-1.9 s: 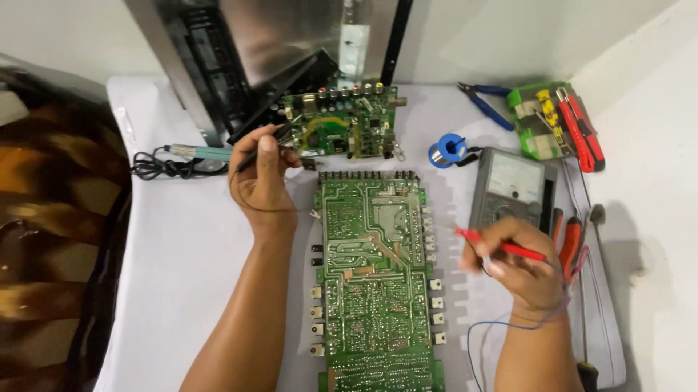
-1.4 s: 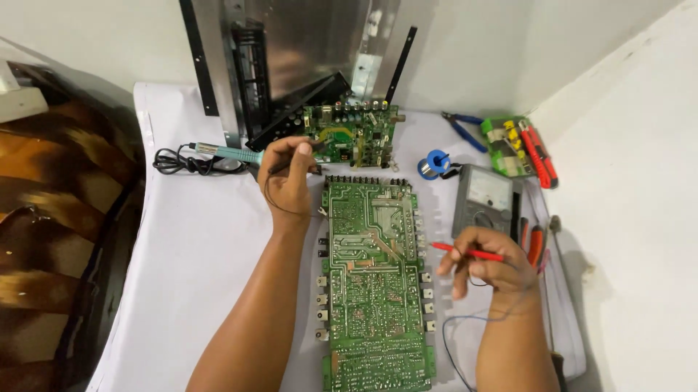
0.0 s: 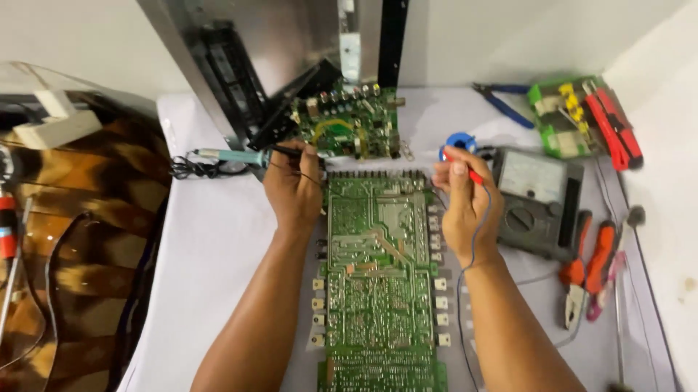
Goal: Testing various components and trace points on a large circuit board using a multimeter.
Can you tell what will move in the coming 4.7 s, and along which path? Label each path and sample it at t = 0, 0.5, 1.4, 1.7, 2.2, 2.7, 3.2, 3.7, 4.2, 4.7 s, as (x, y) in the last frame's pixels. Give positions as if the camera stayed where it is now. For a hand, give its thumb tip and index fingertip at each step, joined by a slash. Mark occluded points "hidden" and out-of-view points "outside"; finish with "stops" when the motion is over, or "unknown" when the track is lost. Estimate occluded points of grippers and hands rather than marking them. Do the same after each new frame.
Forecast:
red multimeter probe: (465, 169) (449, 173) (442, 174) (445, 176) (451, 180) (448, 184) (445, 187) stops
black multimeter probe: (292, 151) (289, 156) (301, 156) stops
left hand: (307, 148)/(307, 152) (307, 156)/(310, 157) (318, 160)/(320, 154) (317, 160)/(320, 155) (314, 158)/(318, 153) (319, 161)/(322, 155) stops
right hand: (462, 164)/(446, 152) (445, 172)/(440, 155) (434, 170)/(429, 167) (436, 172)/(432, 168) (440, 177)/(440, 176) (437, 180)/(433, 181) (431, 184)/(427, 186) (431, 185)/(425, 185) (430, 184)/(425, 181) (435, 179)/(426, 186)

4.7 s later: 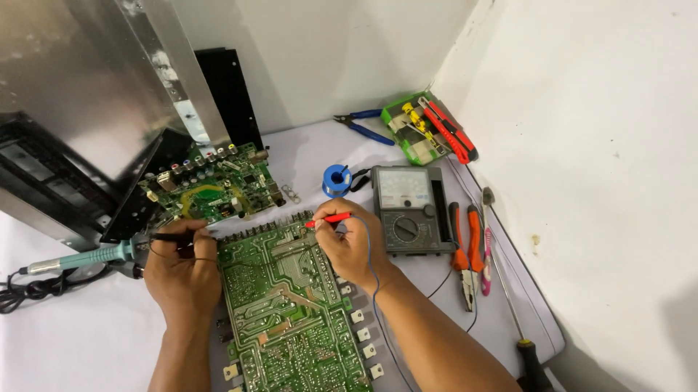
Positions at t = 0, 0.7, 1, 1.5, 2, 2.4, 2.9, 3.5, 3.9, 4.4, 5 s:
black multimeter probe: (174, 236) (176, 237) (175, 237) (173, 238) (176, 236) (180, 236) (187, 236) (188, 236) (193, 238) (189, 239) (185, 237)
right hand: (320, 219)/(316, 227) (328, 221)/(324, 226) (326, 220)/(324, 223) (326, 218)/(324, 221) (326, 220)/(324, 221) (325, 220)/(323, 220) (328, 218)/(324, 219) (328, 222)/(323, 221) (327, 220)/(323, 219) stops

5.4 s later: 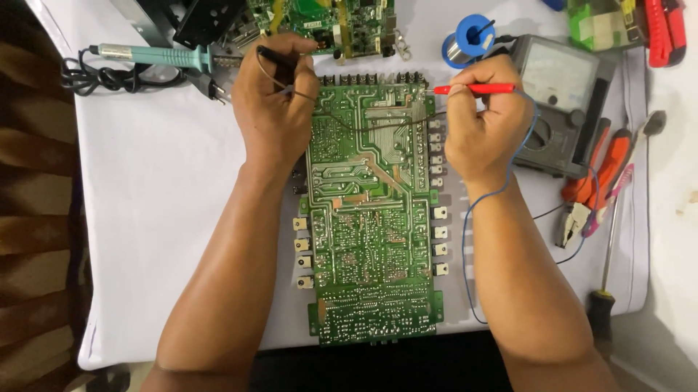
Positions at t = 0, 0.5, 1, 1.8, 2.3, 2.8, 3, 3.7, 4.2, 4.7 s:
black multimeter probe: (278, 60) (280, 60) (275, 62) (272, 59) (264, 55) (266, 53) (270, 55) (274, 60) stops
left hand: (303, 64)/(311, 52) (303, 63)/(312, 51) (302, 61)/(309, 50) (296, 69)/(304, 49) (293, 61)/(297, 45) (293, 58)/(297, 45) (297, 60)/(301, 47) (301, 67)/(307, 51) (298, 58)/(297, 58) (302, 59)/(306, 50)

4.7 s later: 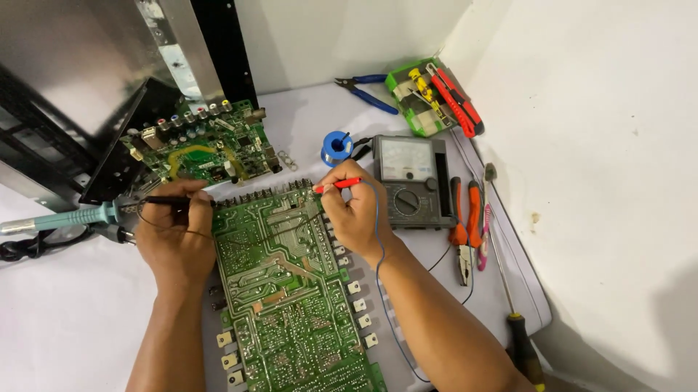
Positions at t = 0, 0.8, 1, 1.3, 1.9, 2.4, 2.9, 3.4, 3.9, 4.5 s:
left hand: (197, 193)/(199, 186) (194, 198)/(198, 188) (200, 199)/(203, 188) (197, 199)/(199, 186) (196, 199)/(199, 186) (196, 199)/(202, 188) (203, 195)/(204, 188) (202, 194)/(202, 190) (201, 199)/(207, 185) (249, 281)/(249, 284)
right hand: (332, 185)/(320, 189) (330, 183)/(324, 187) (329, 184)/(323, 186) (332, 184)/(329, 185) (334, 189)/(330, 191) (332, 185)/(327, 188) (332, 187)/(327, 189) (338, 188)/(332, 197) (334, 183)/(330, 190) (355, 269)/(350, 270)

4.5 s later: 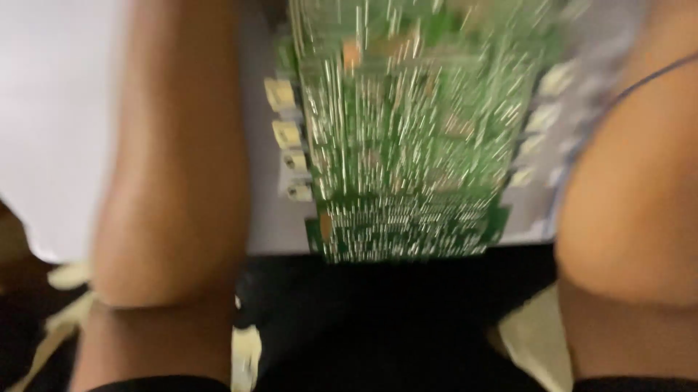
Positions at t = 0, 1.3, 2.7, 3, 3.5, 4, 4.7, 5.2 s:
left hand: (318, 16)/(318, 22) outside unknown
right hand: (508, 56)/(500, 55) outside outside outside outside outside outside outside

